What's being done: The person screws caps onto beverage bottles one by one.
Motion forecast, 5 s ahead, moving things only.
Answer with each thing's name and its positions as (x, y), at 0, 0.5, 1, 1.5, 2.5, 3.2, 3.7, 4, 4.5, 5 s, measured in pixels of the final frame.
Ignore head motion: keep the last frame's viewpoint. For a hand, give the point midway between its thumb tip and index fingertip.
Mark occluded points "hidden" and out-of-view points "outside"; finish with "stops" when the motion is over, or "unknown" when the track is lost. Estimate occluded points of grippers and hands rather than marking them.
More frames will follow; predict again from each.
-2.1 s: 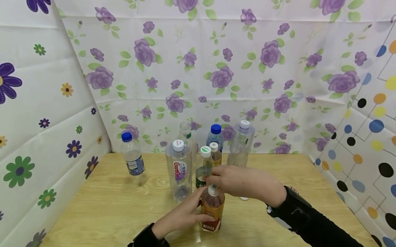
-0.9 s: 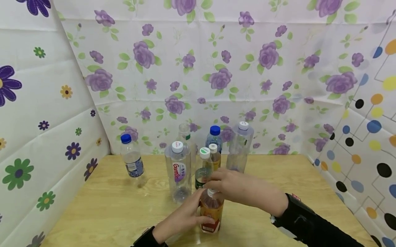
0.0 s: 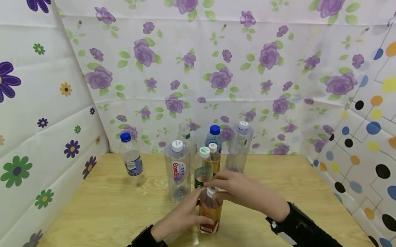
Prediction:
amber tea bottle with red-yellow label: (210, 213) (193, 202) (151, 187) (120, 184) (119, 183) stops
white printed tea bottle cap: (212, 191) (190, 177) (148, 165) (115, 162) (110, 163) stops
large clear bottle with green neck sticker: (187, 143) (187, 143) (187, 143) (187, 143) (187, 143) (187, 143) (187, 143) (187, 143) (187, 143) (168, 132)
left hand: (211, 199) (192, 187) (152, 178) (120, 172) (116, 173) (123, 144) (164, 143) (176, 146) (178, 147) (166, 136)
right hand: (207, 192) (218, 195) (221, 200) (221, 201) (220, 204) stops

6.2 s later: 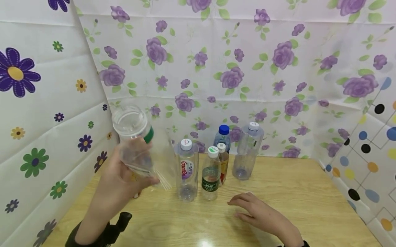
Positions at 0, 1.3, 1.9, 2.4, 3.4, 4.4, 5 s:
large clear bottle with green neck sticker: (145, 152) (206, 206) (217, 207) (220, 207) stops
plain white bottle cap: hidden hidden hidden hidden (248, 197) (244, 185) (241, 168)
left hand: (150, 158) (203, 202) (214, 201) (216, 199) (219, 197) stops
right hand: (228, 208) (229, 208) (230, 207) (233, 206) (242, 194) (235, 183) (238, 168)

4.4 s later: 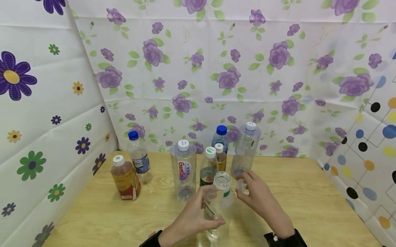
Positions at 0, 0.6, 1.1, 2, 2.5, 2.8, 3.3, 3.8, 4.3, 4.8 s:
plain white bottle cap: (241, 185) (238, 168) (224, 173) (222, 177) (222, 179) (222, 180) (222, 178) (222, 182) (222, 181) (223, 178)
right hand: (233, 183) (235, 168) (222, 174) (223, 179) (221, 177) (218, 180) (216, 180) (215, 185) (216, 182) (215, 181)

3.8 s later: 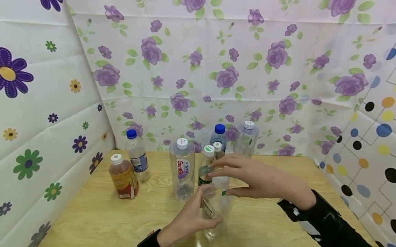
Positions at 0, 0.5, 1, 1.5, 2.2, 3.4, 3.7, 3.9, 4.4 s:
large clear bottle with green neck sticker: (217, 204) (217, 204) (217, 205) (217, 204) (217, 205) (217, 205) (215, 206) (212, 208) (171, 196)
plain white bottle cap: (221, 180) (221, 179) (222, 177) (220, 180) (221, 180) (221, 178) (220, 177) (215, 178) (167, 168)
left hand: (215, 197) (215, 197) (215, 197) (215, 198) (216, 198) (215, 199) (215, 200) (211, 199) (171, 190)
right hand: (214, 182) (215, 180) (214, 179) (218, 179) (216, 179) (215, 180) (225, 180) (228, 188) (230, 203)

